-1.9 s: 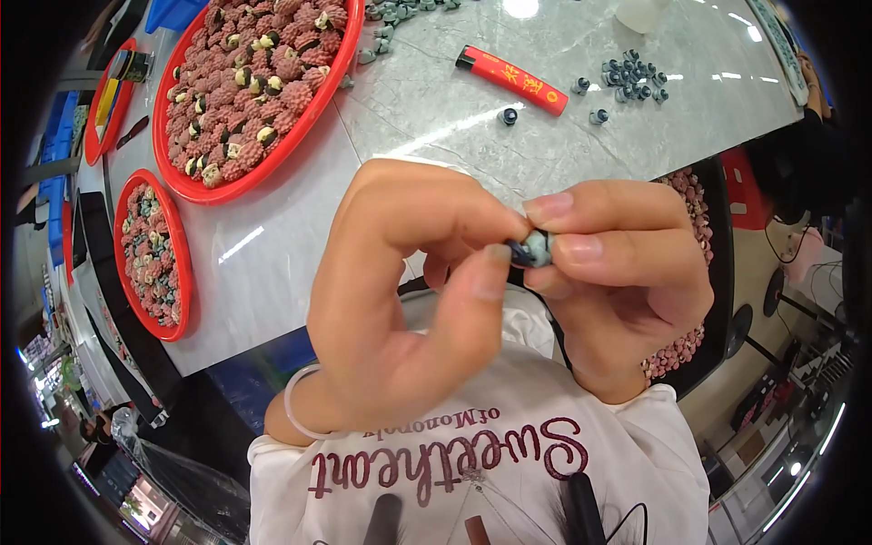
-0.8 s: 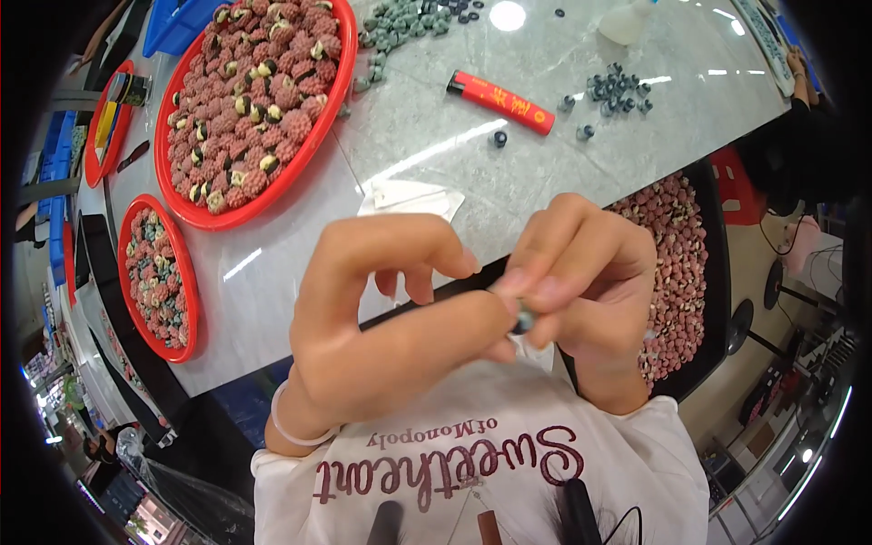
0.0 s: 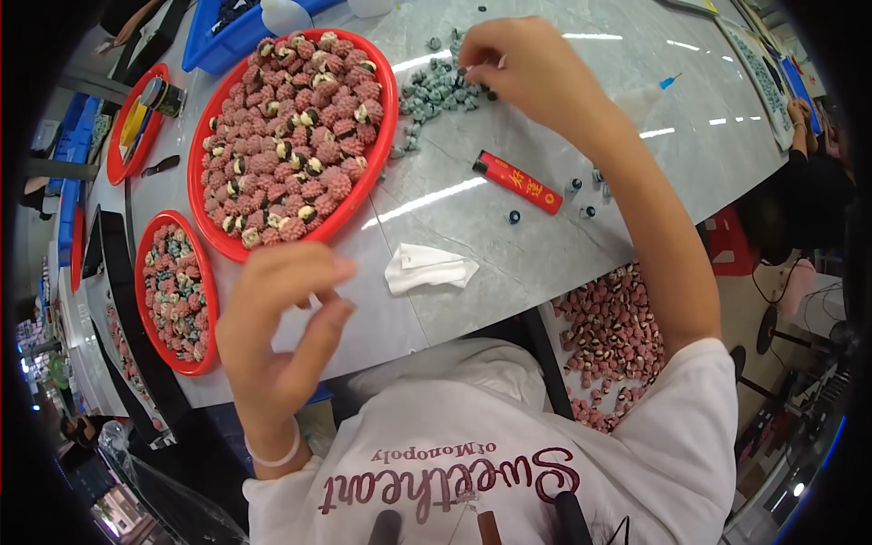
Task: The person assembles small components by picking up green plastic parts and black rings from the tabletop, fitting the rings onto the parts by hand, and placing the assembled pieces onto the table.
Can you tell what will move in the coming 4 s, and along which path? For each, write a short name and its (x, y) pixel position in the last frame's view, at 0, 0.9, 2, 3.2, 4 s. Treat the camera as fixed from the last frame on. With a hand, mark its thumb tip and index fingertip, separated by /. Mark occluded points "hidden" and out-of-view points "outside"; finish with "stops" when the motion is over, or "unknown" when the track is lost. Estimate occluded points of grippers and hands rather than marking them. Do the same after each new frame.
left hand: (326, 301)/(323, 270) (309, 338)/(314, 321) (312, 254)/(346, 224) (383, 352)/(399, 334) (396, 359)/(413, 344)
right hand: (495, 72)/(486, 66) (652, 200)/(659, 171) (521, 58)/(514, 45) (611, 204)/(612, 194) (640, 197)/(642, 182)

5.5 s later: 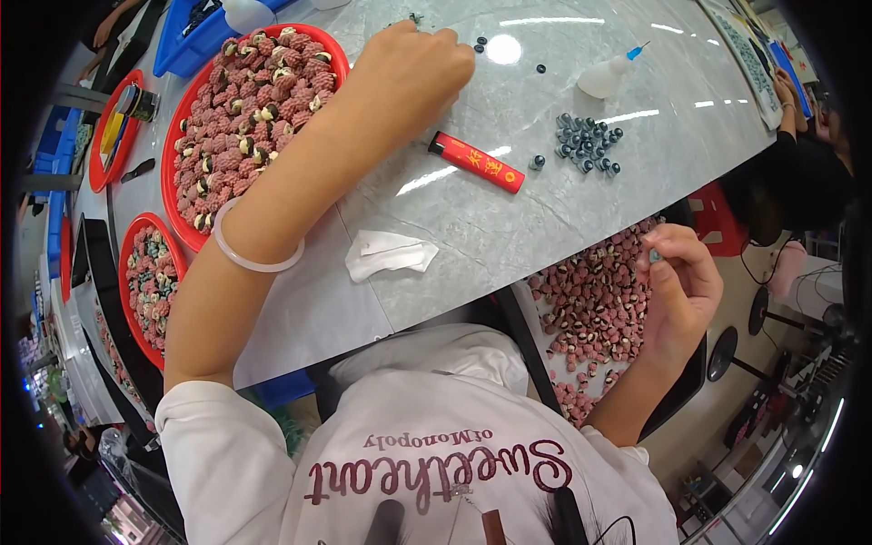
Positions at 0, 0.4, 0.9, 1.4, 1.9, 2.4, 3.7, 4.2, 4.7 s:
small green plastic part: (654, 255) (637, 241) (483, 284) (462, 294) (474, 296) (603, 196) hidden hidden hidden
small black ring: hidden hidden (462, 274) (464, 289) (466, 303) (605, 198) hidden hidden hidden
small green plastic part: hidden hidden hidden hidden hidden hidden (635, 238) (645, 253) (441, 301)
left hand: (441, 72)/(437, 72) (453, 79)/(459, 71) (426, 271)/(432, 256) (447, 321)/(431, 284) (465, 322)/(439, 282) (347, 280)/(323, 215) (442, 66)/(433, 50) (490, 121)/(483, 115) (403, 316)/(392, 285)
right hand: (657, 266)/(661, 246) (641, 252)/(641, 223) (500, 296)/(508, 259) (473, 312)/(481, 281) (479, 314)/(491, 283) (597, 213)/(603, 174) (645, 239)/(633, 222) (644, 269)/(639, 238) (437, 332)/(444, 284)

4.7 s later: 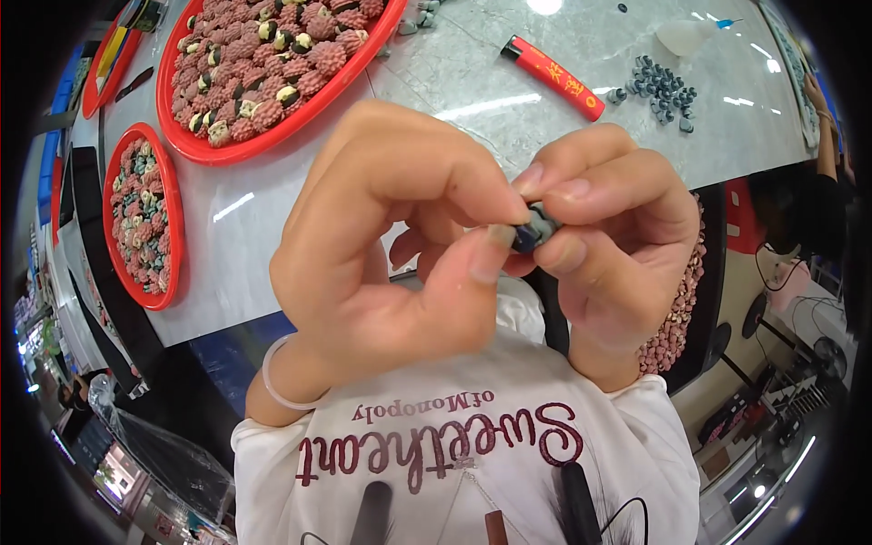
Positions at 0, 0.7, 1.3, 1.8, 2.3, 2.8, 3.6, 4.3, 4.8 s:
small green plastic part: (541, 225) (536, 231) (671, 163) (682, 126) hidden hidden hidden hidden hidden
small black ring: (523, 237) (634, 182) (673, 161) (682, 123) hidden hidden hidden hidden hidden
left hand: (498, 238)/(479, 192) (502, 248)/(490, 234) (441, 260)/(422, 203) (397, 232)/(396, 181) (409, 238)/(421, 200) (313, 205)/(303, 161) (340, 217)/(349, 173) (342, 156)/(372, 119) outside
right hand: (540, 267)/(561, 200) (546, 265)/(555, 216) (668, 182)/(675, 150) (696, 142)/(706, 127) (691, 137)/(691, 118) (650, 118)/(650, 95) (656, 125)/(652, 109) outside (719, 223)/(724, 203)

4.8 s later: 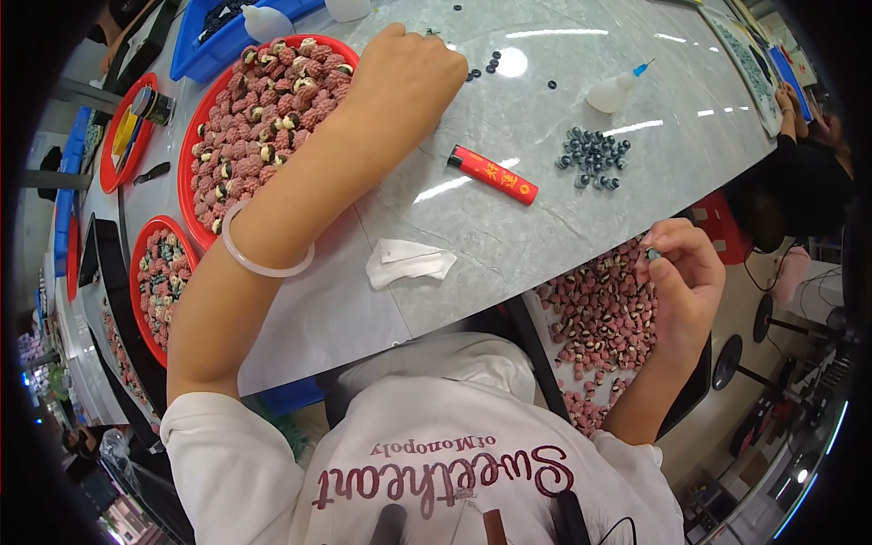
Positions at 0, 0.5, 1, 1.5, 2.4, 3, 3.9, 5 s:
small green plastic part: (651, 253) (550, 291) (450, 324) (453, 316) (605, 188) hidden hidden hidden
small black ring: hidden (498, 266) (455, 308) (468, 296) (609, 187) hidden hidden hidden
small green plastic part: hidden hidden hidden hidden (416, 146) (509, 174) (627, 226) (440, 334)
left hand: (430, 80)/(432, 84) (482, 276)/(480, 248) (430, 324)/(416, 308) (419, 338)/(426, 300) (340, 273)/(333, 242) (321, 242)/(332, 216) (447, 70)/(441, 65) (423, 326)/(422, 304)
right hand: (653, 262)/(658, 243) (578, 296)/(563, 254) (467, 328)/(465, 300) (473, 330)/(473, 303) (598, 221)/(599, 200) (454, 120)/(444, 112) (637, 230)/(632, 210) (468, 326)/(474, 293)

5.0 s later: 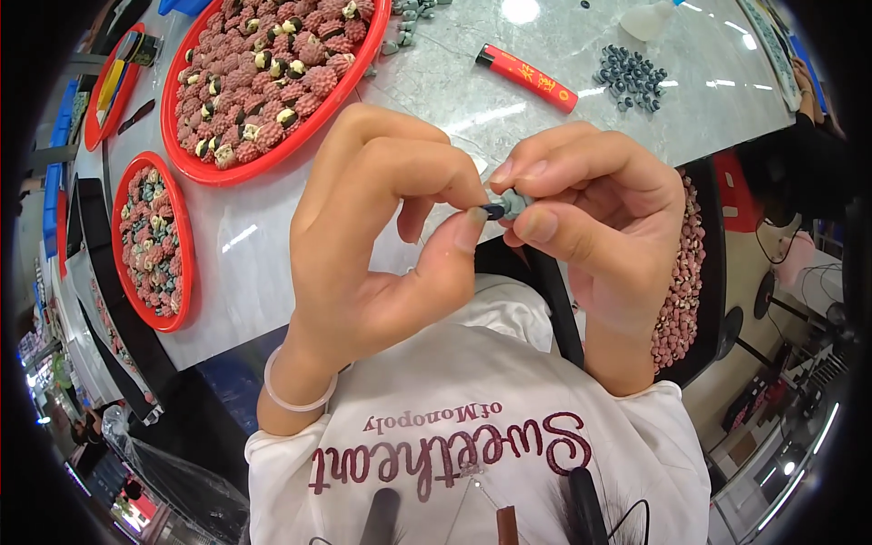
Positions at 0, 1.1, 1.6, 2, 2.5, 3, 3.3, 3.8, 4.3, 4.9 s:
small green plastic part: (514, 204) (557, 237) (667, 112) hidden hidden hidden hidden hidden hidden hidden
small black ring: (492, 211) (549, 269) (659, 114) hidden hidden hidden hidden hidden hidden hidden
small green plastic part: hidden hidden hidden hidden hidden (684, 240) (686, 203) (630, 168) (580, 206) (557, 193)
small black ring: hidden hidden hidden hidden hidden hidden hidden (578, 140) (563, 205) (554, 214)
left hand: (460, 228)/(463, 192) (532, 276)/(510, 244) (415, 223)/(428, 177) (358, 202)/(358, 150) (306, 98)/(338, 53) outside outside (541, 151)/(568, 118) (530, 222)/(536, 182) (536, 225)/(526, 192)
right hand: (524, 224)/(535, 179) (561, 271)/(573, 224) (669, 128)/(670, 109) (641, 25)/(639, 10) outside (693, 246)/(688, 233) (697, 213)/(689, 195) (649, 183)/(641, 142) (578, 235)/(602, 194) (577, 203)/(571, 188)

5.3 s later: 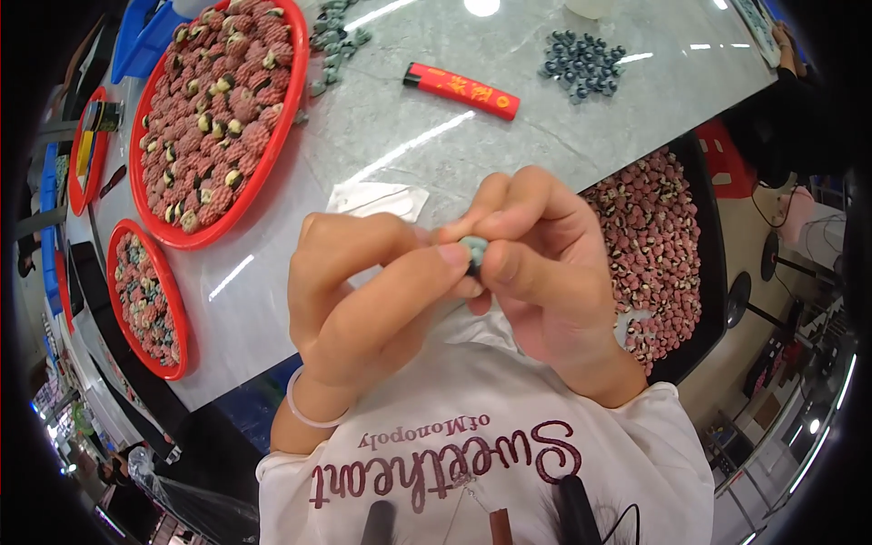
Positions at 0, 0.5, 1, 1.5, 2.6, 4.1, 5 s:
small green plastic part: (473, 249) (622, 101) hidden hidden hidden hidden hidden
small green plastic part: hidden hidden hidden hidden hidden (494, 253) (582, 184)
small black ring: hidden hidden hidden hidden hidden (483, 247) (576, 191)
left hand: (466, 263)/(462, 245) (396, 235)/(400, 190) (336, 236)/(337, 187) (330, 241)/(338, 198) (228, 118)/(249, 79) (473, 270)/(448, 221) (474, 247)/(450, 192)
right hand: (500, 249)/(508, 233) (630, 112)/(630, 91) (627, 76)/(621, 58) (651, 95)/(647, 79) (384, 26)/(377, 16) (505, 259)/(530, 253) (598, 193)/(586, 141)

